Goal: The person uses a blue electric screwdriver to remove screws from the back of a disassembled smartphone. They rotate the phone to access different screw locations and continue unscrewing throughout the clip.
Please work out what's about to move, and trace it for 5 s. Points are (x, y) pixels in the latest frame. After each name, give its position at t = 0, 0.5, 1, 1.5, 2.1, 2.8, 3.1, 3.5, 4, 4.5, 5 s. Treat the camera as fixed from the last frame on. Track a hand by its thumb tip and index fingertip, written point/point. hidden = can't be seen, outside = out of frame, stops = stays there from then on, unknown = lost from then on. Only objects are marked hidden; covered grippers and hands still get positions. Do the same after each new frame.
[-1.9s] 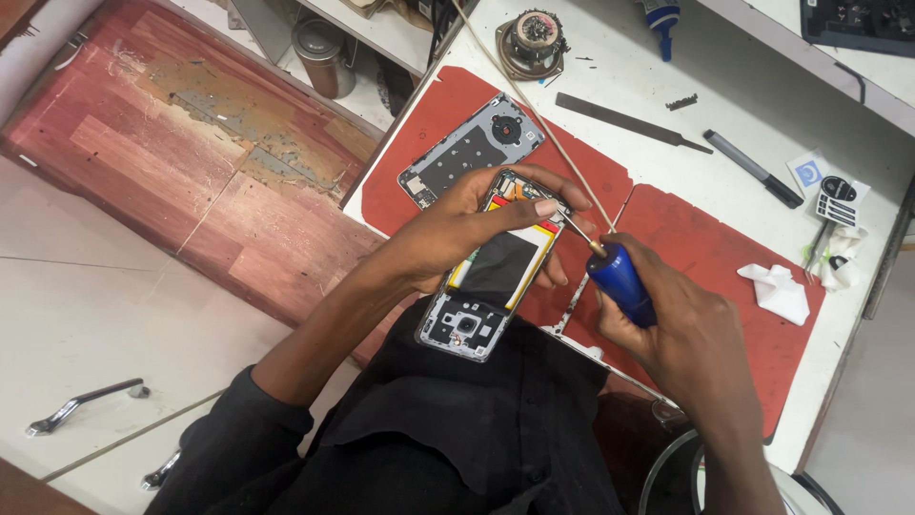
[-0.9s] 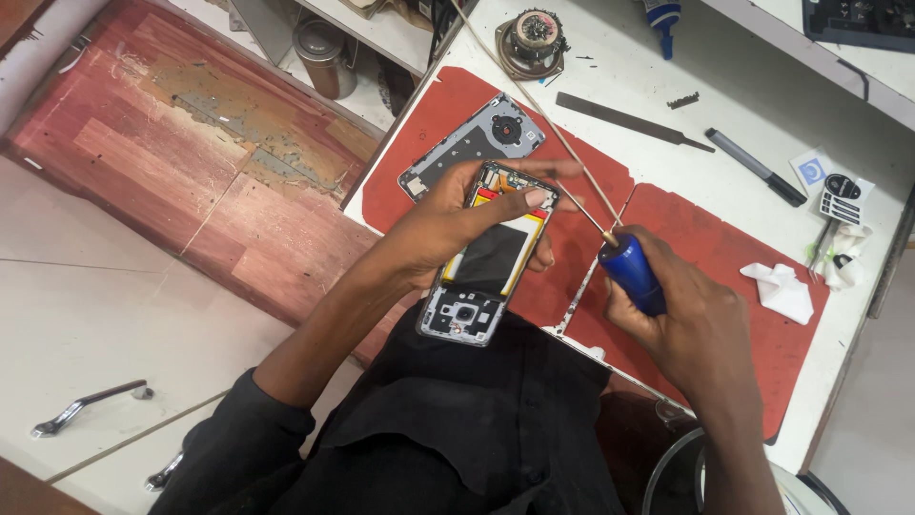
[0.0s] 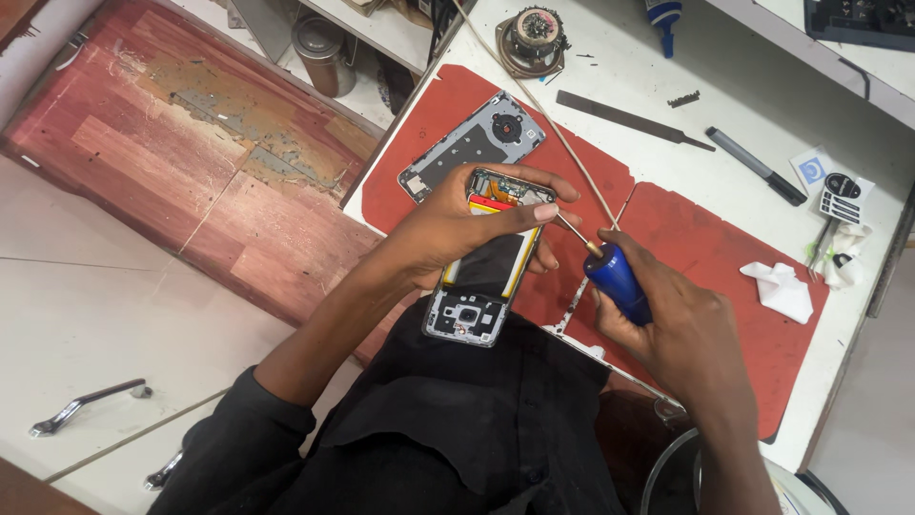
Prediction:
opened smartphone with exposed battery: (489, 259) (487, 255) (490, 259) (486, 255) (491, 252) (496, 251) (498, 250) (499, 247) (500, 231) (530, 210) (602, 234)
blue electric screwdriver: (618, 283) (617, 279) (620, 283) (621, 281) (614, 282) (611, 283) (605, 285) (603, 287) (620, 284) (649, 288) (750, 271)
left hand: (550, 212)/(567, 196) (545, 200)/(563, 192) (549, 210)/(566, 197) (544, 205)/(561, 194) (543, 198)/(556, 183) (545, 197)/(559, 171) (546, 195)/(558, 168) (544, 193)/(557, 168) (510, 153)/(534, 129) (415, 134)/(504, 105) (518, 149)/(624, 169)
right hand: (594, 295)/(613, 234) (594, 294)/(614, 233) (599, 296)/(615, 236) (600, 295)/(617, 237) (594, 292)/(608, 237) (588, 293)/(604, 239) (579, 293)/(600, 240) (577, 293)/(598, 241) (586, 282)/(612, 238) (564, 308)/(639, 245) (673, 270)/(741, 217)

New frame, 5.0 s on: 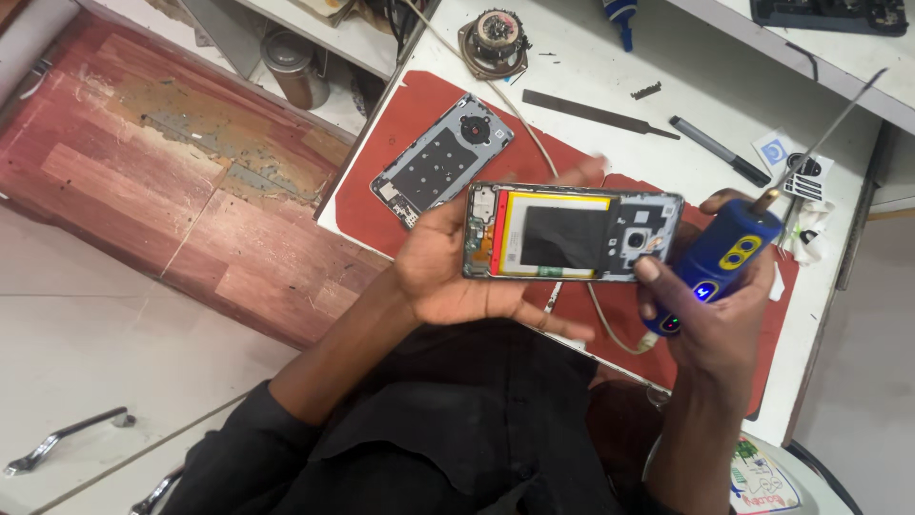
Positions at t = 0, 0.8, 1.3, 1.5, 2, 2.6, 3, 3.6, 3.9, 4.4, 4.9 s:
opened smartphone with exposed battery: (572, 233) (512, 192) (516, 191) (517, 192) (514, 194) (511, 187) (498, 167) (469, 130) (465, 127) stops
blue electric screwdriver: (718, 260) (560, 318) (536, 323) (536, 320) (538, 314) (546, 312) (550, 321) (534, 326) (535, 327) (534, 327) (556, 315)
left hand: (479, 156)/(588, 168) (510, 154)/(559, 137) (519, 160)/(557, 138) (517, 160)/(559, 162) (514, 160)/(555, 171) (514, 162)/(541, 123) (500, 148)/(523, 87) (469, 121)/(468, 29) (461, 124)/(455, 30) (465, 125)/(450, 33) (449, 116)/(423, 23)
right hand: (644, 264)/(705, 208) (535, 334)/(546, 277) (515, 344)/(523, 286) (515, 339)/(522, 284) (516, 333)/(524, 281) (520, 331)/(528, 278) (523, 338)/(527, 283) (513, 347)/(512, 286) (513, 347)/(513, 287) (513, 349)/(509, 288) (534, 335)/(532, 269)

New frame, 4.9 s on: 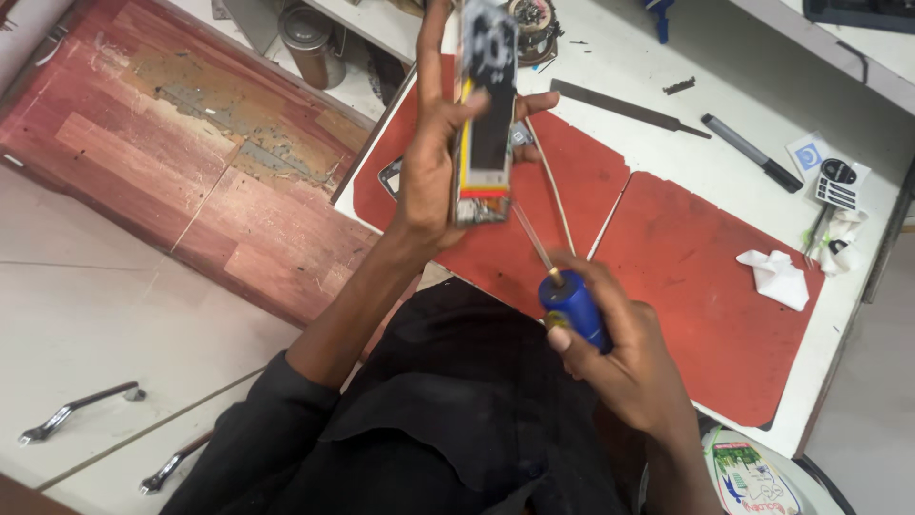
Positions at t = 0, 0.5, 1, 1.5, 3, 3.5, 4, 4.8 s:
opened smartphone with exposed battery: (486, 112) (539, 185) (497, 161) (357, 84) (427, 103) (434, 102) (438, 103) (455, 121)
blue electric screwdriver: (575, 310) (591, 295) (563, 302) (574, 313) (525, 340) (522, 335) (519, 330) (531, 327)
left hand: (478, 97)/outside (571, 181)/(596, 192) (533, 178)/(555, 193) (369, 42)/(400, 37) (328, 99)/outside (358, 115)/(440, 13) (357, 117)/(447, 34) (419, 135)/(472, 30)
right hand: (551, 330)/(552, 262) (570, 291)/(579, 240) (548, 271)/(537, 241) (554, 292)/(547, 259) (497, 360)/(501, 279) (499, 355)/(499, 279) (493, 346)/(500, 283) (503, 345)/(510, 278)

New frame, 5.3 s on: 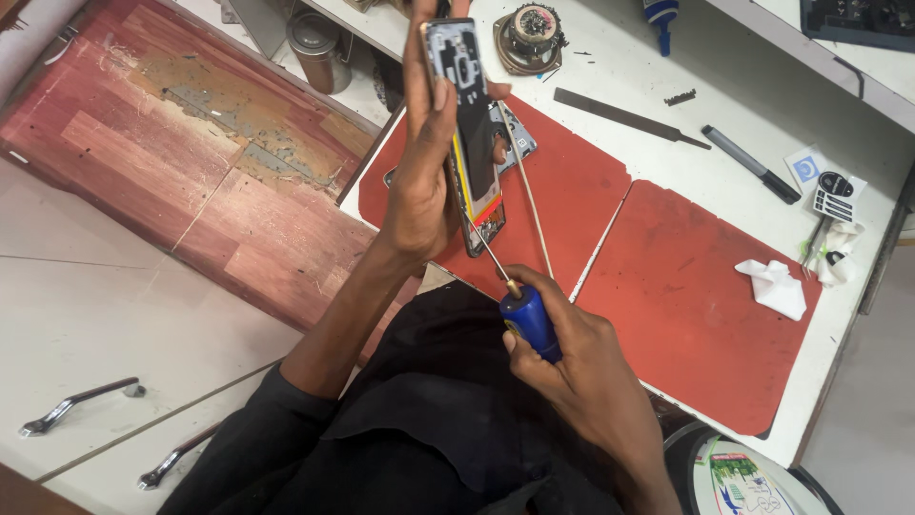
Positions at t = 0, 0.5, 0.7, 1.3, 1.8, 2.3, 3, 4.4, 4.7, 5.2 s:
opened smartphone with exposed battery: (467, 137) (456, 117) (448, 116) (442, 112) (441, 114) (439, 113) (496, 132) (609, 149) (620, 138) (643, 156)
blue electric screwdriver: (530, 323) (518, 343) (524, 335) (519, 336) (519, 337) (515, 338) (529, 330) (577, 329) (569, 328) (576, 332)
left hand: (439, 90)/(416, 15) (394, 75)/(404, 2) (386, 74)/(393, 9) (380, 77)/(386, 8) (389, 68)/(406, 24) (384, 64)/(421, 32) (436, 81)/(469, 5) (618, 79)/(634, 35) (616, 67)/(639, 22) (652, 101)/(676, 70)
right hand: (503, 339)/(511, 275) (492, 361)/(483, 297) (502, 353)/(493, 293) (495, 352)/(494, 288) (496, 352)/(493, 290) (492, 354)/(489, 291) (503, 338)/(494, 284) (551, 325)/(550, 271) (547, 325)/(543, 268) (557, 327)/(548, 293)

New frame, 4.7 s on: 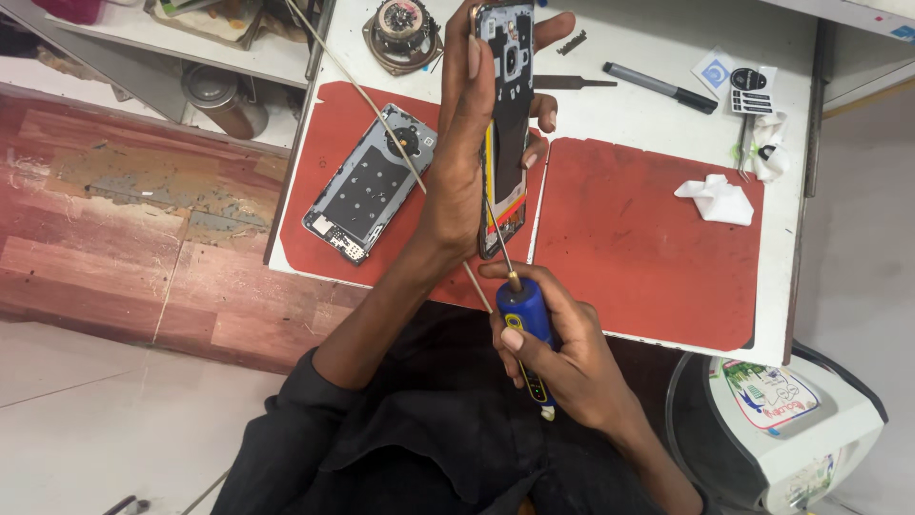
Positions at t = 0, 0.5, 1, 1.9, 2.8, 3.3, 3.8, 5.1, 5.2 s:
opened smartphone with exposed battery: (506, 126) (530, 140) (547, 143) (541, 182) (521, 204) (519, 201) (518, 204) (522, 199) (525, 181)
blue electric screwdriver: (526, 325) (535, 325) (550, 323) (544, 320) (560, 303) (554, 306) (563, 301) (561, 300) (560, 308)
left hand: (468, 60)/(483, 1) (511, 87)/(535, 39) (536, 96)/(550, 38) (565, 80)/(622, 96) (570, 123)/(618, 158) (570, 114)/(617, 148) (579, 126)/(617, 158) (521, 98)/(610, 134) (507, 82)/(602, 102)
right hand: (502, 330)/(486, 271) (513, 328)/(499, 293) (525, 326)/(516, 289) (520, 325)/(513, 288) (532, 304)/(527, 275) (528, 314)/(520, 276) (536, 301)/(528, 268) (536, 297)/(526, 263) (536, 306)/(525, 264)

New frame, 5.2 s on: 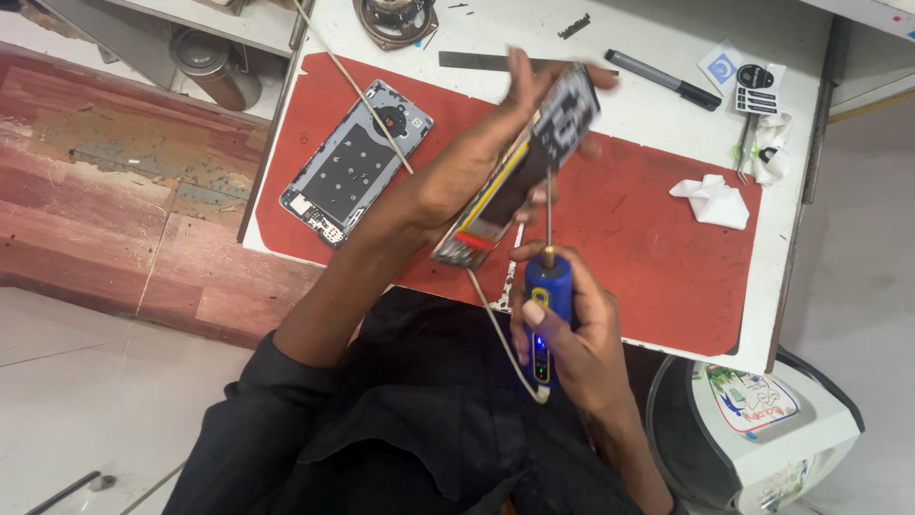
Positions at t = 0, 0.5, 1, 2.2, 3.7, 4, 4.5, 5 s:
opened smartphone with exposed battery: (519, 167) (516, 112) (507, 118) (516, 138) (519, 151) (517, 184) (522, 178) (448, 107)
blue electric screwdriver: (548, 303) (512, 313) (507, 314) (513, 316) (533, 316) (553, 301) (557, 294) (554, 307)
left hand: (505, 58)/(607, 89) (453, 31)/(528, 2) (436, 47)/(500, 10) (461, 76)/(532, 39) (491, 90)/(534, 23) (549, 148)/(586, 150) (579, 169)/(591, 191) (527, 112)/(541, 124)
right hand: (522, 300)/(516, 255) (489, 316)/(475, 275) (483, 315)/(472, 277) (486, 316)/(477, 282) (513, 316)/(517, 243) (548, 285)/(531, 226) (537, 274)/(548, 227) (528, 289)/(543, 243)

